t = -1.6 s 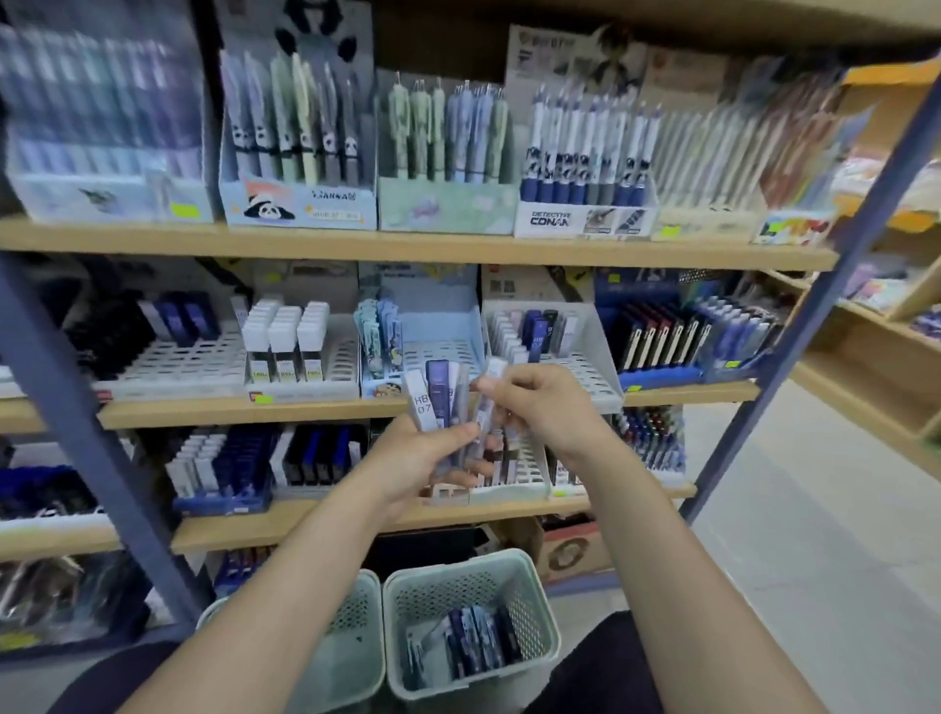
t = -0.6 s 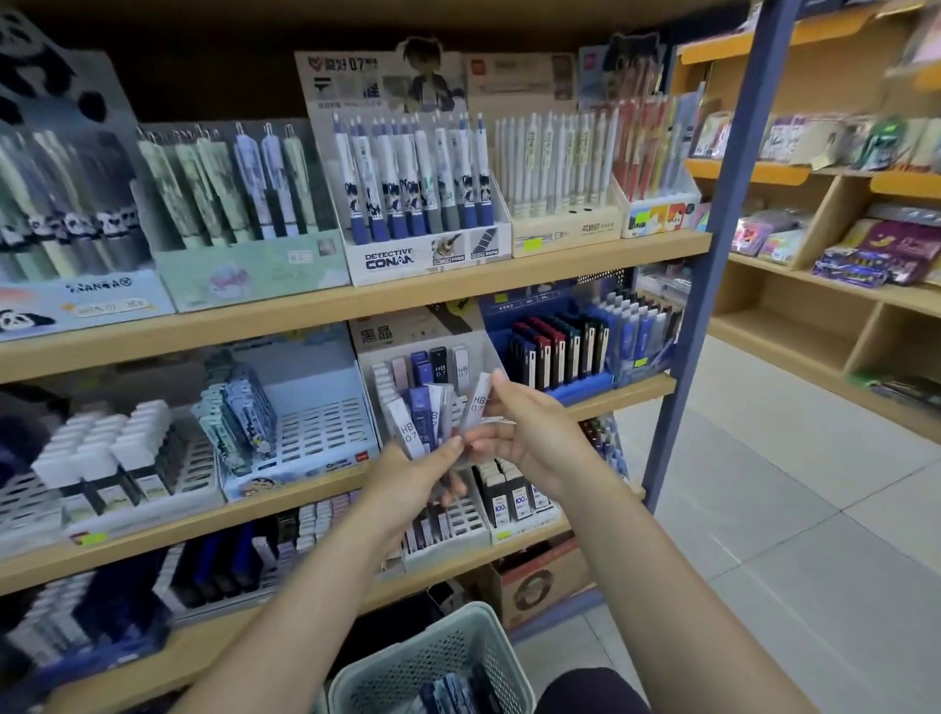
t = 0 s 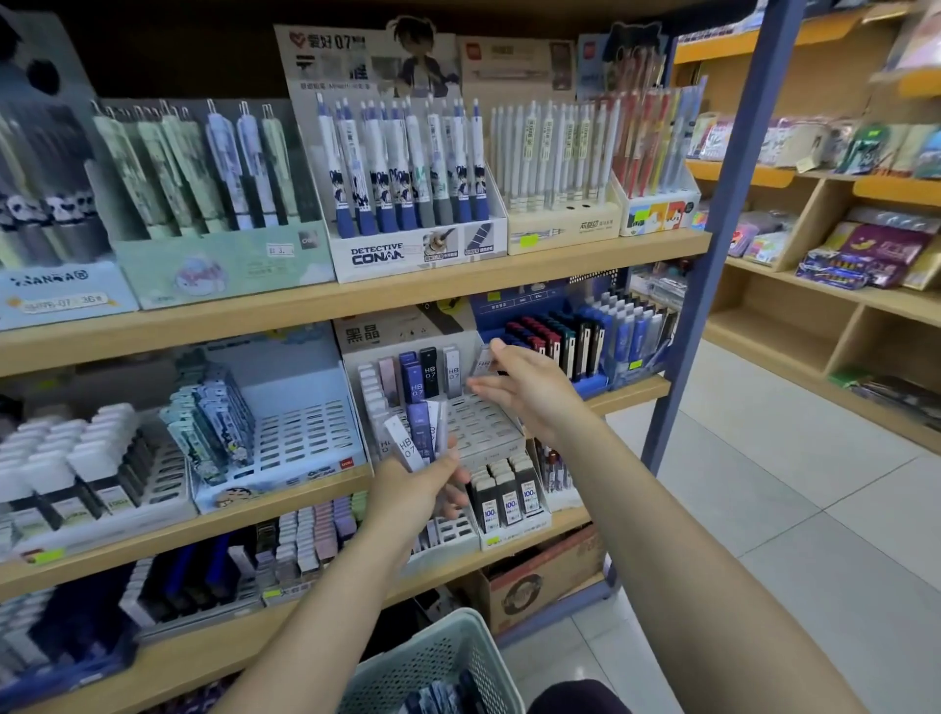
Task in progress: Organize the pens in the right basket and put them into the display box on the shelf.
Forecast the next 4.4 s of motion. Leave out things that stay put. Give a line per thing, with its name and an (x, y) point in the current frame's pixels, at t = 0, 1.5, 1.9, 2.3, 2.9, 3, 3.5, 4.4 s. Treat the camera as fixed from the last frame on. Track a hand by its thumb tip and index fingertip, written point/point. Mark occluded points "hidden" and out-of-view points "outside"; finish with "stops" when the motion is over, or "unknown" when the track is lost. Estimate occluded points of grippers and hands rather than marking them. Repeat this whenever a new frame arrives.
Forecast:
translucent grey lead case: (482, 365) (454, 373) (454, 373) (454, 373) (454, 373) (454, 373) (454, 373) hidden
translucent grey lead case: (443, 427) (437, 424) (466, 405) (484, 399) (486, 372) (483, 373) (464, 377) (459, 378)
pale grey HB lead case: (434, 425) (421, 421) (425, 427) (446, 424) (423, 421) (424, 420) (424, 420) (459, 425)
white HB 0.7 lead case: (403, 443) (385, 437) (384, 442) (403, 438) (385, 438) (385, 438) (388, 438) (398, 447)
left hand: (454, 451)/(459, 444) (442, 447)/(453, 439) (444, 450)/(455, 467) (466, 446)/(472, 474) (437, 433)/(450, 438) (437, 434)/(450, 439) (437, 436)/(449, 436) (456, 445)/(472, 462)
right hand: (490, 345)/(478, 356) (441, 407)/(440, 425) (478, 389)/(454, 381) (493, 381)/(469, 372) (484, 361)/(492, 367) (477, 361)/(488, 365) (461, 367)/(478, 375) (464, 413)/(474, 440)

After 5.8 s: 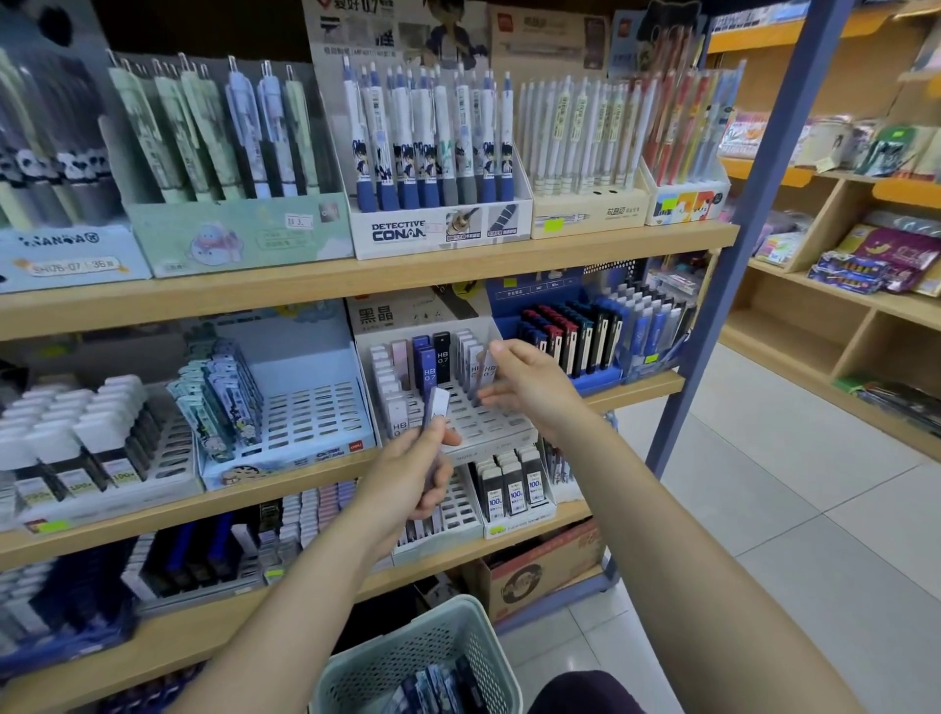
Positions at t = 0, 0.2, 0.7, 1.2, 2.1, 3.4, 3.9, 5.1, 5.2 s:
dark blue lead case: (429, 412) (428, 408) (435, 422) (485, 386) (461, 367) (431, 374) stops
white HB 0.7 lead case: (437, 412) (441, 415) (459, 411) (421, 436) (392, 423) (398, 421) (431, 406) (491, 379) (490, 379)
left hand: (443, 419)/(460, 441) (445, 423)/(457, 444) (458, 434)/(462, 438) (444, 453)/(443, 457) (393, 431)/(413, 441) (392, 434)/(413, 434) (430, 428)/(449, 429) (437, 417)/(407, 365) (436, 417)/(408, 365)
right hand: (492, 344)/(478, 360) (474, 350)/(474, 364) (435, 399)/(453, 423) (497, 354)/(502, 367) (472, 343)/(454, 356) (433, 350)/(437, 355) (453, 372)/(444, 375) (496, 354)/(488, 363) (492, 355)/(487, 363)

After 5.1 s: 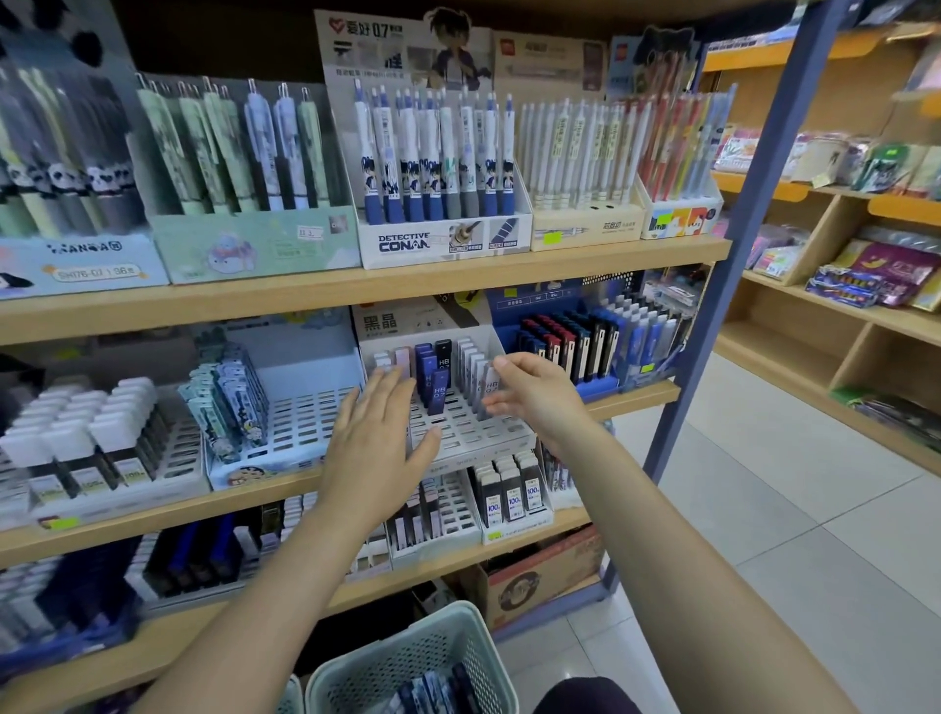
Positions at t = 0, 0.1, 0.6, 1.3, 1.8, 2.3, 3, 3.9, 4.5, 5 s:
dark blue HB 0.7 lead case: hidden hidden hidden hidden hidden hidden hidden hidden (378, 666) (310, 576)
bunch of cartoon lead cases: hidden hidden hidden hidden outside outside outside outside (366, 677) (290, 594)
left hand: (438, 421)/(410, 371) (437, 421)/(410, 371) (419, 424)/(400, 367) (429, 478)/(398, 369) (386, 473)/(373, 434) outside/(307, 672) outside/(307, 701) outside/(306, 703) outside/(334, 674) (331, 655)/(330, 627)
right hand: (495, 361)/(488, 370) (492, 362)/(487, 370) (472, 360)/(478, 366) (436, 370)/(440, 383) (446, 452)/(448, 469) (397, 701)/(427, 677) outside/(443, 679) outside (350, 694)/(342, 690) (262, 617)/(295, 618)

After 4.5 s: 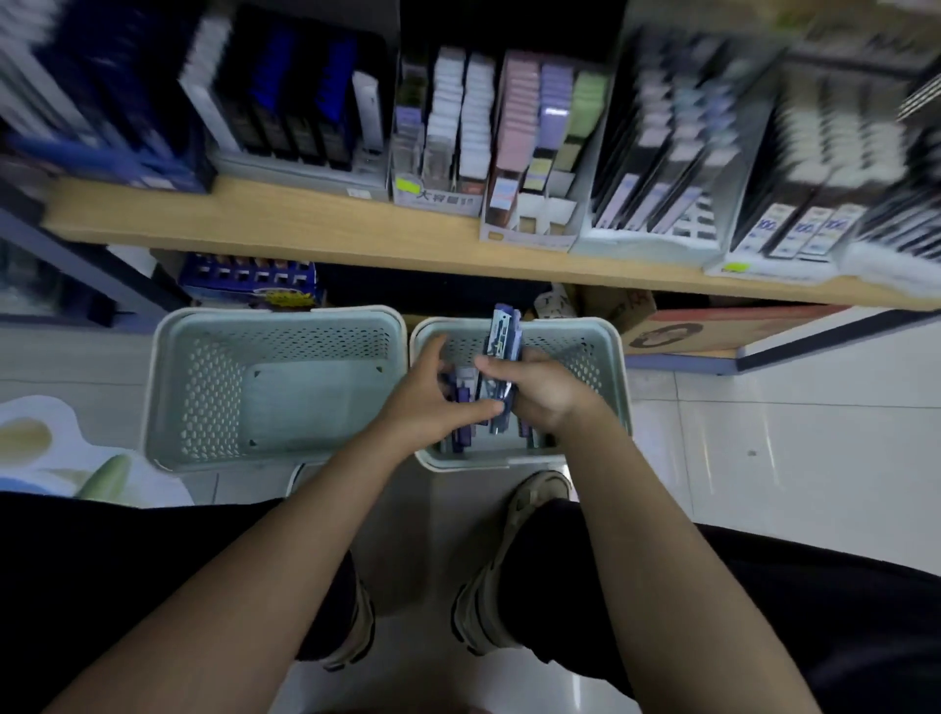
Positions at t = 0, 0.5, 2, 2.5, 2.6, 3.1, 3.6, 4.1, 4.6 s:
dark blue HB 0.7 lead case: (510, 353) (593, 194) outside outside outside outside outside outside outside
bunch of cartoon lead cases: (498, 361) (577, 216) outside outside outside (646, 56) outside hidden hidden
left hand: (502, 406)/(453, 338) (569, 361)/(563, 311) (549, 28)/(508, 32) (587, 156)/(549, 157) (588, 185)/(555, 183) (591, 266)/(542, 246) (555, 69)/(490, 48) outside outside
right hand: (474, 367)/(461, 357) (490, 242)/(558, 275) unknown

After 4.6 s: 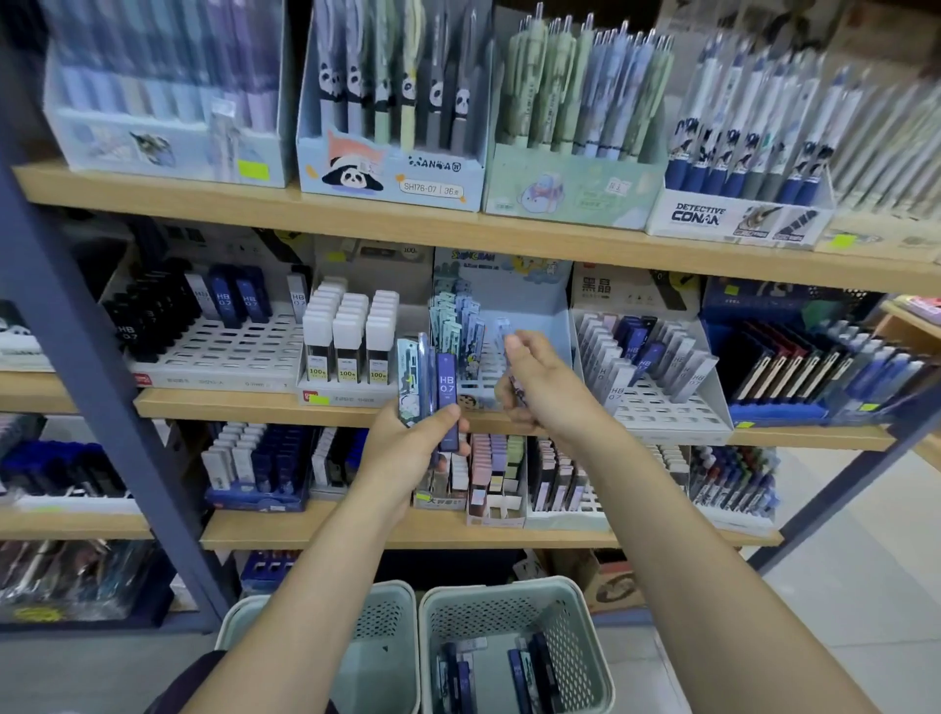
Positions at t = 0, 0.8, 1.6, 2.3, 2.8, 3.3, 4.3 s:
dark blue HB 0.7 lead case: (447, 395) (446, 389) (451, 390) (605, 391) (680, 358) (649, 357) (644, 363)
blue cartoon lead case: (509, 353) (492, 349) (474, 354) stops
blue cartoon lead case: (425, 375) (423, 375) (426, 378) (536, 423) (607, 398) (592, 395) (599, 393)
bunch of cartoon lead cases: (412, 380) (410, 379) (413, 383) (516, 405) (586, 384) (571, 383) (576, 381)
left hand: (453, 404)/(452, 405) (450, 398)/(449, 394) (454, 400)/(451, 395) (552, 434)/(547, 451) (625, 416)/(620, 429) (612, 412)/(601, 426) (622, 409)/(612, 422)
right hand: (505, 339)/(491, 342) (497, 346)/(506, 336) (476, 360)/(480, 360) (619, 371)/(612, 381) (713, 334)/(688, 344) (668, 332)/(652, 343) (670, 347)/(660, 327)

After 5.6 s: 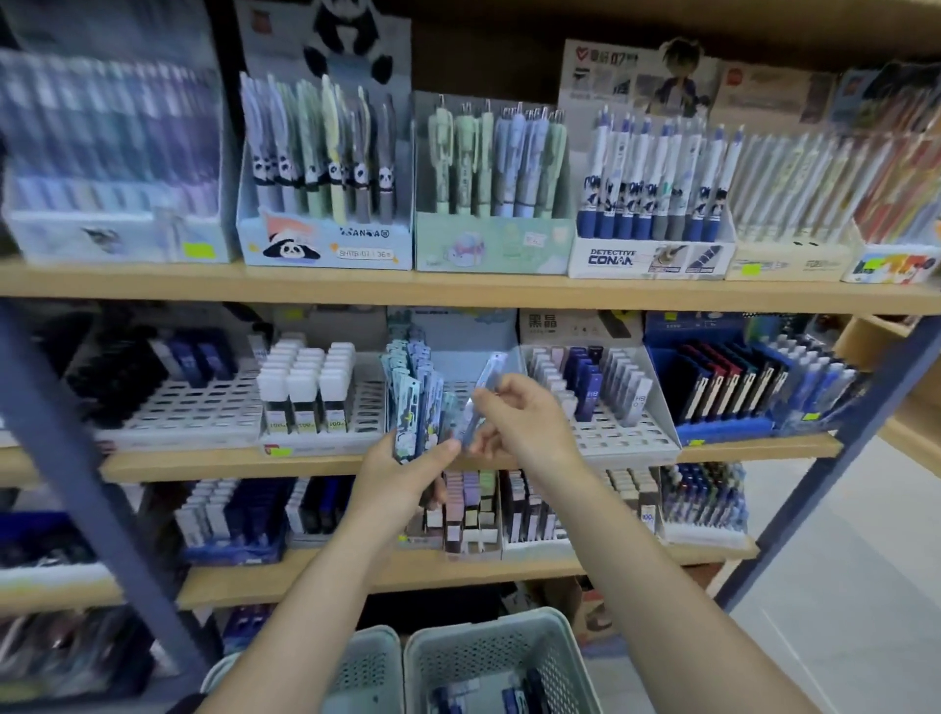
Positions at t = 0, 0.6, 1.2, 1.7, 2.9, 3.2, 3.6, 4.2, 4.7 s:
blue cartoon lead case: (479, 397) (461, 394) (469, 356) (459, 355) (449, 353) stops
bunch of cartoon lead cases: (416, 417) (403, 417) (394, 423) (388, 415) (394, 423) (396, 424) (398, 425) stops
left hand: (453, 439)/(445, 440) (438, 438)/(436, 443) (424, 436)/(424, 441) (419, 428)/(413, 434) (424, 437)/(422, 440) (426, 438)/(424, 439) (427, 439)/(427, 441) (432, 440)/(431, 443) (434, 438)/(432, 441)
right hand: (475, 394)/(485, 408) (447, 403)/(459, 414) (464, 355)/(473, 351) (456, 353)/(457, 359) (447, 355)/(444, 363) (447, 350)/(448, 366) (448, 352)/(446, 363) (447, 355)/(449, 375) (439, 359)/(447, 361)

